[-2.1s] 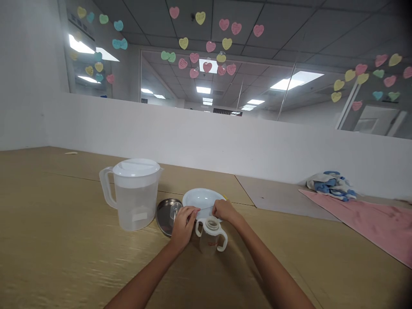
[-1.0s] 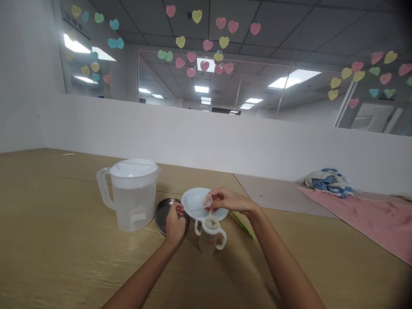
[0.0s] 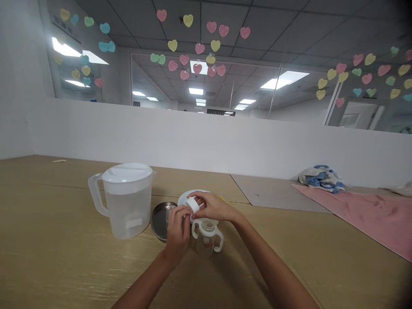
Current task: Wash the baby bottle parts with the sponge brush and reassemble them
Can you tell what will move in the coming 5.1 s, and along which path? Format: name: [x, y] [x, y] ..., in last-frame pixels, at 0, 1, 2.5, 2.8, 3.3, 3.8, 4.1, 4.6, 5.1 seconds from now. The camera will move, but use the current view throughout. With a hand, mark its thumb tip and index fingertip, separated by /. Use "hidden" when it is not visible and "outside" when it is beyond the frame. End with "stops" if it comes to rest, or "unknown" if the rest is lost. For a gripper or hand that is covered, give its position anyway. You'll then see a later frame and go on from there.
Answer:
clear silicone nipple: [198, 202] [189, 203] [194, 214] [199, 221] [197, 215] [195, 203] [199, 200] [199, 199] [204, 190]
white screw collar ring: [192, 204] [188, 204] [193, 214] [198, 221] [196, 215] [193, 203] [195, 203] [195, 202] [208, 194]
left hand: [187, 216]/[191, 214] [185, 212]/[189, 208] [189, 223]/[196, 215] [194, 229]/[200, 219] [190, 222]/[196, 213] [188, 212]/[190, 202] [187, 213]/[192, 203] [189, 210]/[191, 200] [200, 221]/[186, 195]
right hand: [192, 219]/[188, 200] [185, 212]/[183, 199] [194, 226]/[196, 220] [199, 236]/[196, 227] [199, 233]/[188, 217] [189, 212]/[185, 196] [196, 214]/[190, 196] [194, 211]/[191, 198] [207, 201]/[198, 187]

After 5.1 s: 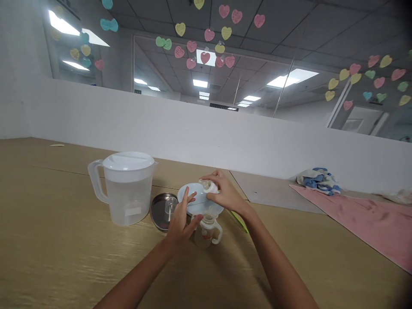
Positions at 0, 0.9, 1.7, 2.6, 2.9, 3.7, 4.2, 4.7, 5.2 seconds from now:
clear silicone nipple: [207, 184] [208, 209] [208, 207] [211, 210] stops
white screw collar ring: [210, 188] [207, 219] stops
clear bottle cap: [169, 207] [169, 207] [169, 207] [169, 202] [170, 192] [212, 206] [209, 210] [211, 212] [220, 198]
left hand: [201, 214]/[187, 187] [212, 230]/[202, 199] [212, 230]/[206, 209] [170, 202]/[169, 189] [174, 194]/[163, 183] [212, 231]/[200, 198] [212, 232]/[203, 201] [214, 235]/[210, 217] [216, 234]/[209, 217]
right hand: [209, 194]/[200, 180] [203, 207]/[205, 207] [200, 210]/[208, 206] [194, 220]/[201, 200] [195, 204]/[200, 190] [212, 219]/[204, 201] [211, 226]/[204, 205] [214, 225]/[207, 211] [217, 212]/[212, 195]

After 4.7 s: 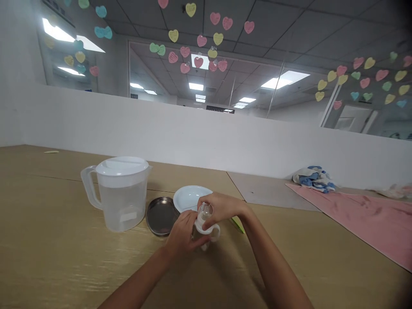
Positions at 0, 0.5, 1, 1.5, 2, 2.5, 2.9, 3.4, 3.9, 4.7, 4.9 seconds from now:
clear silicone nipple: [205, 213] [205, 213] [205, 213] [206, 213] [208, 214] [209, 209] [212, 182] [208, 182] [212, 184] [212, 187] [199, 197]
white screw collar ring: [204, 223] [204, 223] [204, 223] [204, 220] [206, 219] [208, 217] [208, 187] [204, 186] [209, 187] [209, 190] [197, 202]
clear bottle cap: [205, 214] [212, 199] [200, 206] [193, 203] stops
left hand: [209, 237]/[204, 219] [211, 236]/[203, 218] [211, 237]/[206, 214] [210, 234]/[204, 221] [211, 235]/[205, 218] [211, 236]/[205, 210] [210, 237]/[199, 203] [199, 221]/[200, 211] [193, 214]/[196, 209] [189, 210]/[190, 201] [189, 211]/[190, 199]
right hand: [208, 226]/[201, 213] [209, 213]/[205, 197] [200, 213]/[199, 204] [200, 228]/[199, 215] [201, 211]/[208, 210] [214, 206]/[201, 211] [214, 179]/[211, 174] [208, 178]/[206, 176] [216, 179]/[212, 177] [213, 183]/[210, 183] [197, 193]/[198, 194]

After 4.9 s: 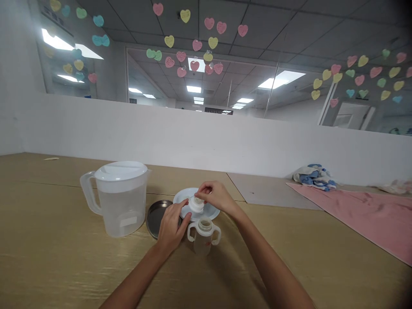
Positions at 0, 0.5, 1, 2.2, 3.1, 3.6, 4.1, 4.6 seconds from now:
clear silicone nipple: [198, 199] [191, 204] [191, 206] hidden hidden hidden hidden hidden
white screw collar ring: [196, 204] [187, 209] stops
left hand: [189, 214]/[189, 201] [189, 214]/[188, 201] [191, 217]/[190, 202] [187, 212]/[184, 206] [201, 233]/[203, 221] stops
right hand: [196, 195]/[197, 196] [184, 209]/[186, 204] [189, 207]/[181, 193] [203, 201]/[200, 194] [225, 220]/[222, 214] [225, 220]/[222, 214] [223, 220]/[221, 219] [223, 220]/[221, 219]

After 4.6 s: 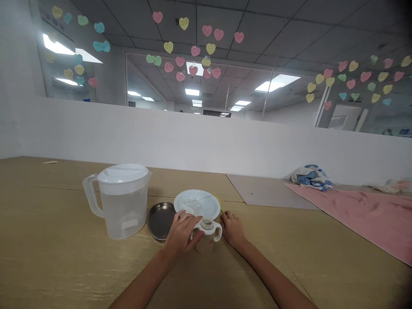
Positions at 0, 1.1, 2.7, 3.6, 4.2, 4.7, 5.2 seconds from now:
baby bottle with white handles: [205, 235] [206, 235] [192, 217] [203, 233] [196, 235] stops
yellow sponge brush with green handle: [222, 209] [222, 209] [241, 186] [232, 198] [224, 201] stops
translucent pitcher with white lid: [124, 201] [124, 201] [124, 201] [124, 201] [124, 201] [119, 197] [139, 192]
left hand: [202, 231]/[204, 219] [202, 231]/[204, 219] [197, 224]/[182, 204] [207, 237]/[202, 216] [192, 234]/[191, 211] [118, 197]/[86, 196] [152, 200]/[123, 189]
right hand: [223, 221]/[221, 220] [223, 221]/[221, 218] [243, 203]/[242, 196] [236, 214]/[232, 210] [234, 215]/[231, 210] stops

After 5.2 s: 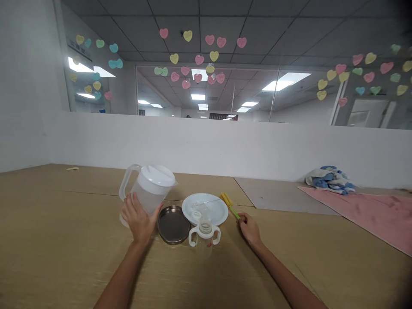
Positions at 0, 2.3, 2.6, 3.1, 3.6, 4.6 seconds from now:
clear bottle cap: [203, 209] hidden hidden [205, 200] hidden hidden
translucent pitcher with white lid: [149, 196] [140, 200] stops
left hand: [161, 204]/[134, 193] [209, 208]/[208, 202] [208, 213]/[209, 203] [208, 205]/[204, 194] [211, 210]/[209, 204] [199, 197]/[202, 195]

